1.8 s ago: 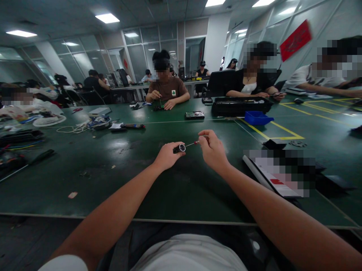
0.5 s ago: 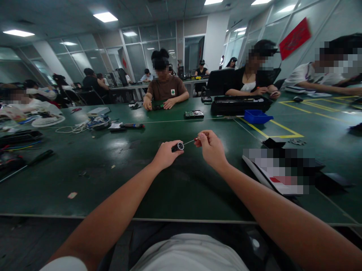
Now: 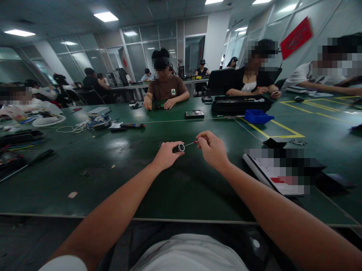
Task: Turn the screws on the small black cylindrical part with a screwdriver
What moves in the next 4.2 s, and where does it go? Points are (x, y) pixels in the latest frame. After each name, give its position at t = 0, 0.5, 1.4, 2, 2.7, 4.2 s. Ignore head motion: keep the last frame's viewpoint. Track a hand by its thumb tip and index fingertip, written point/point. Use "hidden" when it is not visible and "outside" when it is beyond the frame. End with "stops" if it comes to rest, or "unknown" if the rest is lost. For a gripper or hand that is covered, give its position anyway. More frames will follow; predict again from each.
small red-handled screwdriver: (195, 142) (196, 142) (198, 139) (196, 140) (197, 140) (203, 135)
right hand: (199, 136)/(197, 139) (200, 135)/(194, 136) (205, 131)/(202, 135) (199, 135)/(198, 137) (199, 135)/(199, 138) (209, 129)/(207, 131)

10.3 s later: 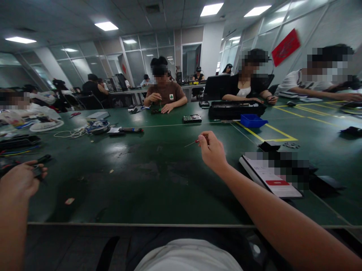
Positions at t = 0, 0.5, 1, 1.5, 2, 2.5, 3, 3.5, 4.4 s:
small black cylinder with silver rim: (37, 172) (112, 144) (177, 150) (178, 153) (178, 151) (177, 152) (177, 152) (176, 151) (179, 154)
left hand: (42, 169)/(38, 164) (113, 143)/(114, 137) (179, 155)/(182, 146) (182, 157)/(185, 149) (182, 157)/(183, 147) (181, 157)/(183, 148) (181, 157)/(183, 148) (181, 157)/(182, 148) (182, 159)/(184, 150)
right hand: (200, 136)/(199, 138) (197, 139)/(197, 138) (196, 140)/(196, 145) (195, 141)/(194, 142) (194, 139)/(198, 146) (194, 144)/(193, 144) (199, 137)/(197, 140) (201, 136)/(199, 140) (198, 139)/(197, 142)

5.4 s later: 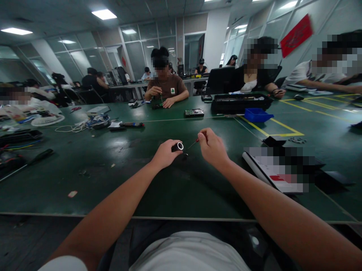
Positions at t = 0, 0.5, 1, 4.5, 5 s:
small black cylinder with silver rim: (178, 147) (177, 149) hidden (34, 167) hidden
left hand: (181, 151)/(182, 143) (185, 152)/(183, 148) (191, 157)/(193, 152) (31, 166)/(35, 160) unknown

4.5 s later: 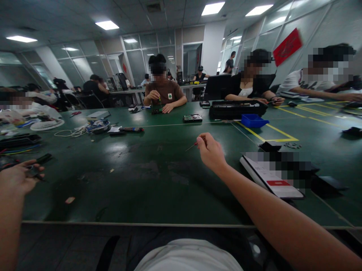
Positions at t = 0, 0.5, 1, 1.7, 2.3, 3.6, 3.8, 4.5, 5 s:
small black cylinder with silver rim: (33, 172) hidden hidden (169, 148) (178, 152) (178, 151) (177, 151) (179, 153) (179, 154)
right hand: (199, 138)/(197, 141) (198, 138)/(197, 141) (196, 139)/(195, 141) (191, 142)/(194, 145) (195, 141)/(193, 142) (197, 139)/(195, 138) stops

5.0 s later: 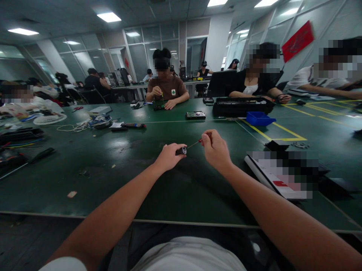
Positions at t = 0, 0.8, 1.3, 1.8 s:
left hand: (185, 155)/(187, 146) (185, 155)/(185, 147) (188, 151)/(185, 143) (191, 157)/(189, 155)

